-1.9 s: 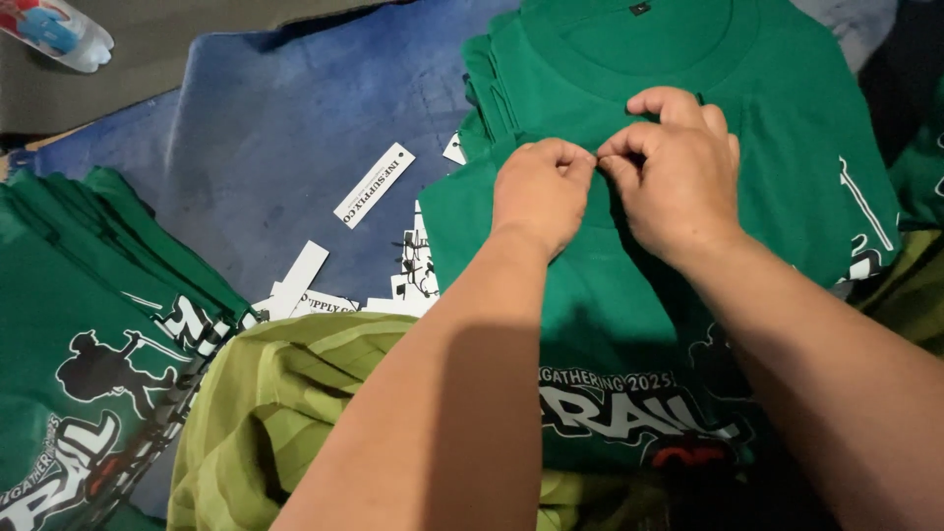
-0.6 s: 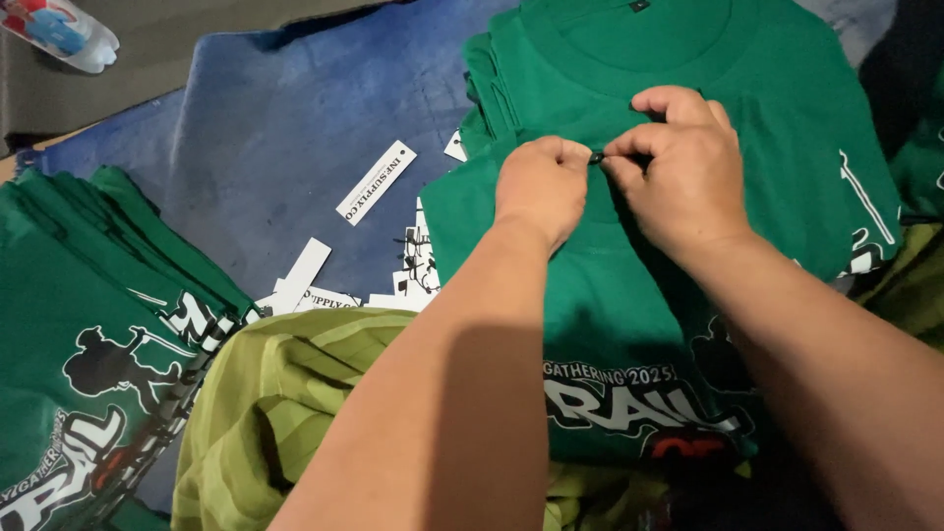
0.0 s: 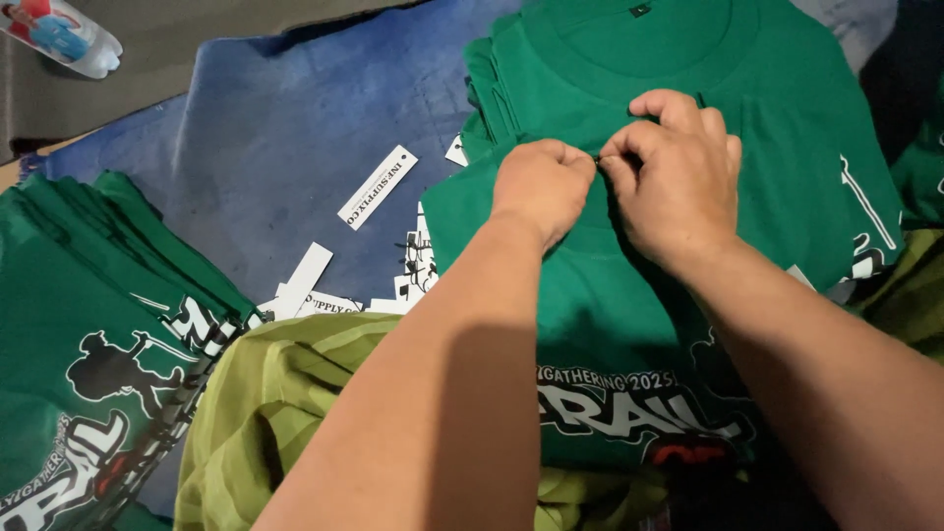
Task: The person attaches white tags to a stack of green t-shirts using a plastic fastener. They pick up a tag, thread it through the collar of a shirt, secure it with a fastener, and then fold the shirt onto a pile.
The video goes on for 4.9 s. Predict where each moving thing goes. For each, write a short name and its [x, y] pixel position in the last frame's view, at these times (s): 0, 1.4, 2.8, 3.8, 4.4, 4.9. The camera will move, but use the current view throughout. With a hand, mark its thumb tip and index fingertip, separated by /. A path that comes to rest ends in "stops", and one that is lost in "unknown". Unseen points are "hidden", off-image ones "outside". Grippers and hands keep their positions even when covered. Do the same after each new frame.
left hand: [579, 168]/[583, 183] [576, 158]/[584, 163] [567, 168]/[580, 161] [578, 161]/[587, 173] [583, 165]/[592, 183] [575, 159]/[581, 179]

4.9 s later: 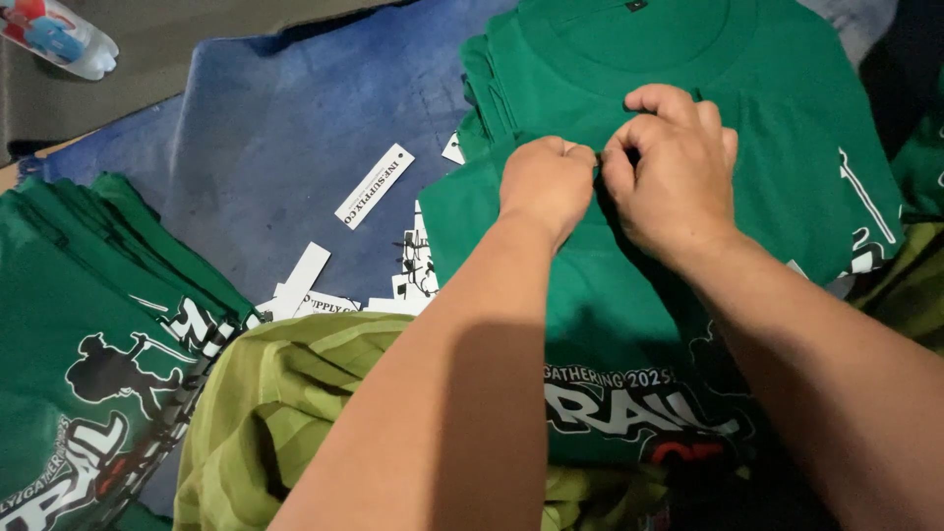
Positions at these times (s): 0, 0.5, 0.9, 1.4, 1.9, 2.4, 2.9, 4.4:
green printed t-shirt: [619, 316] [624, 314] [621, 322] [640, 304] [603, 317] [598, 314] [608, 309] [611, 308]
white hang tag with fastener: [795, 268] [798, 264] [647, 244] [647, 244] [647, 244] [601, 220] [597, 237] [601, 184]
left hand: [575, 157]/[581, 177] [581, 144]/[586, 163] [517, 150]/[539, 147] [397, 230]/[404, 221] [506, 245]/[511, 246] [529, 268]/[522, 244] [516, 286]/[527, 282] [513, 244]/[531, 232]
right hand: [614, 155]/[619, 161] [612, 151]/[619, 155] [640, 146]/[623, 147] [742, 145]/[728, 132] [575, 165]/[572, 152] [571, 162]/[552, 146] [604, 200]/[649, 238] [594, 173]/[615, 181]

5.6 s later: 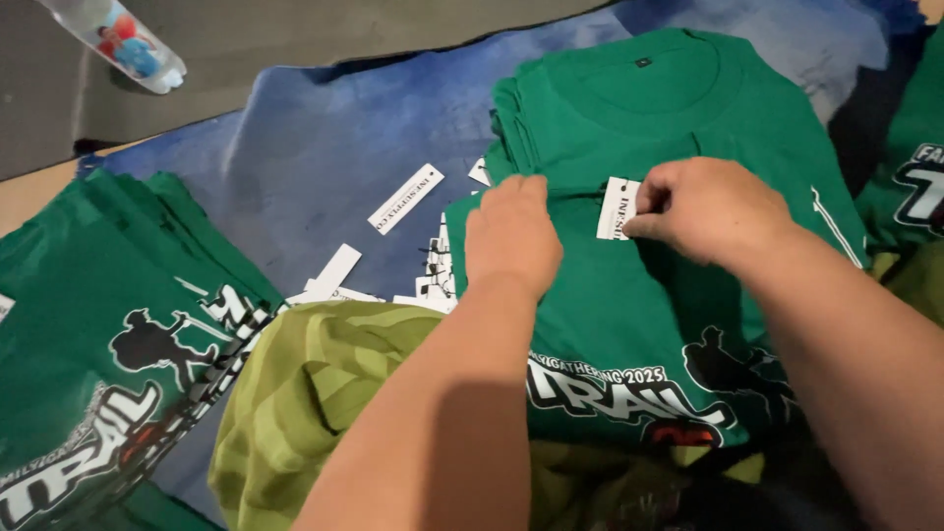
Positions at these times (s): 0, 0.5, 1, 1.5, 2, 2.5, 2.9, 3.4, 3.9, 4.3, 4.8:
green printed t-shirt: [619, 310] [644, 305] [640, 307] [637, 303] [611, 272] [548, 261] [270, 297] [12, 359] [4, 389] [3, 395] [13, 397]
white hang tag with fastener: [618, 209] [616, 217] [608, 218] [613, 210] [567, 196] [508, 192] [266, 224] outside outside stops
left hand: [531, 225]/[538, 194] [540, 213]/[541, 191] [473, 243]/[498, 210] [467, 214]/[469, 214] [484, 281]/[476, 274] [372, 220]/[379, 200] [100, 304]/[107, 276] outside [128, 443]/[66, 404] [61, 462]/[64, 408] [127, 462]/[146, 451]
right hand: [639, 231]/[655, 227] [727, 197]/[718, 131] [748, 211]/[747, 189] [747, 226]/[743, 218] [713, 237]/[696, 231] [640, 165]/[622, 182] [314, 218]/[315, 155] [29, 294]/[53, 192] [158, 410]/[97, 366] [147, 379]/[77, 375] [221, 437]/[162, 389]

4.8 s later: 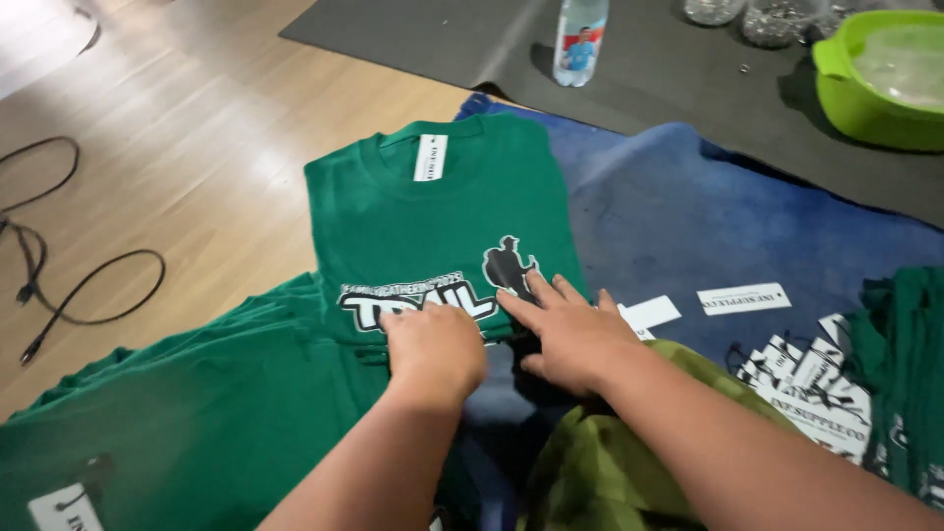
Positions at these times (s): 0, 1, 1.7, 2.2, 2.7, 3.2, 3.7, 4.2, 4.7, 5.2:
green printed t-shirt: [443, 236] [394, 221] stops
white hang tag with fastener: hidden hidden [926, 427] [906, 488] outside outside outside outside outside outside
left hand: [452, 328]/[446, 325] [868, 403]/[853, 351] [902, 431]/[884, 423] [898, 433]/[889, 437] [908, 416]/[905, 419] [913, 415]/[901, 415] [917, 413]/[894, 421] [920, 418]/[912, 414] [864, 362]/[855, 370] [833, 419]/[846, 424]
right hand: [531, 362]/[503, 293] [844, 414]/[862, 417] [913, 444]/[923, 403] [937, 443]/[916, 437] outside/[940, 428] outside outside outside/[928, 433] outside outside

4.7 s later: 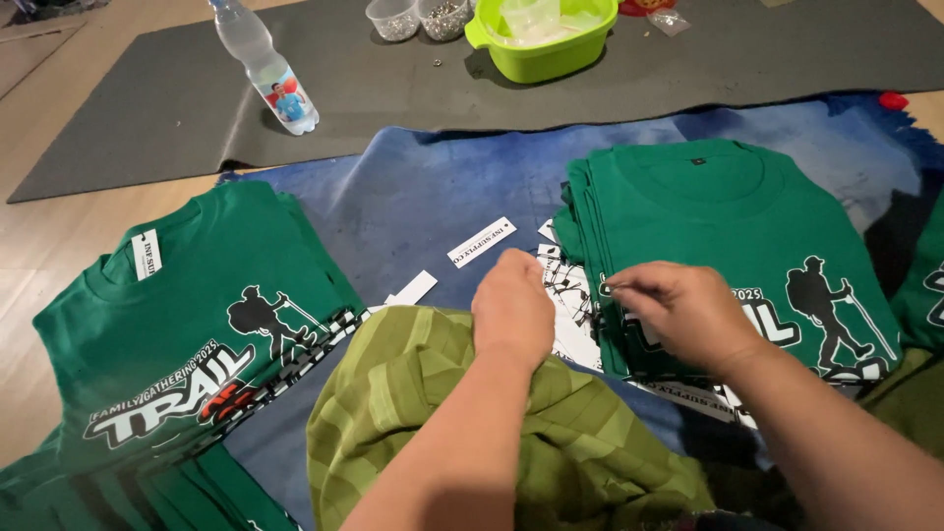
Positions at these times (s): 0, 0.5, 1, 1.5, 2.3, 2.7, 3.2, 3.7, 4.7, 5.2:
green printed t-shirt: [730, 257] [730, 257] [730, 257] [730, 257] [730, 257] [730, 257] [730, 257] [717, 257] [689, 375] [671, 369]
white hang tag with fastener: [627, 298] [758, 245] hidden hidden [849, 299] [881, 304] [857, 336] [833, 368] [776, 396] [743, 384]
left hand: [530, 273]/[536, 281] [540, 325]/[552, 324] [611, 305]/[619, 261] [595, 306]/[595, 314] [697, 295]/[683, 325] [697, 353]/[719, 323] [702, 352]/[709, 353] [701, 339]/[697, 356] [630, 285]/[626, 273] [628, 273]/[621, 258]
right hand: [628, 302]/[616, 290] [761, 253]/[758, 248] [633, 301]/[612, 286] [741, 282]/[722, 285] [706, 303]/[699, 302] [762, 297]/[758, 301] [783, 307]/[773, 319] [808, 291]/[801, 308] [704, 299]/[704, 308] [664, 255]/[658, 254]

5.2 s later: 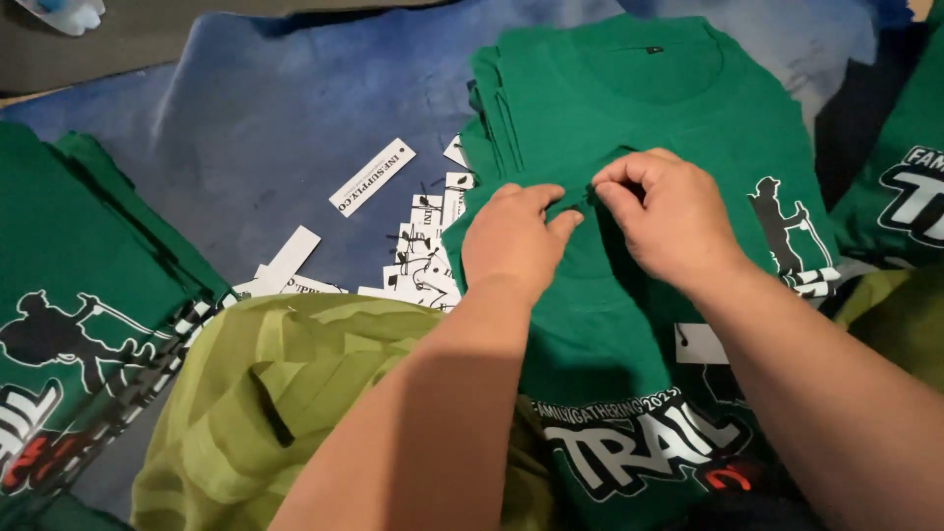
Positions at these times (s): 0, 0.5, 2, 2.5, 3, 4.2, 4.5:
white hang tag with fastener: [702, 344] [690, 338] [685, 348] [682, 343] [683, 344] [678, 348] [766, 326]
left hand: [567, 219]/[556, 197] [566, 211]/[556, 201] [557, 205]/[559, 198] [551, 207]/[553, 198] [547, 205]/[549, 197] [550, 213]/[546, 219] [554, 216]/[544, 216]
right hand: [609, 191]/[602, 189] [596, 199]/[590, 195] [585, 205]/[582, 202] [585, 208]/[581, 204] [583, 206]/[579, 196] [576, 204]/[576, 210] [574, 197]/[580, 214]

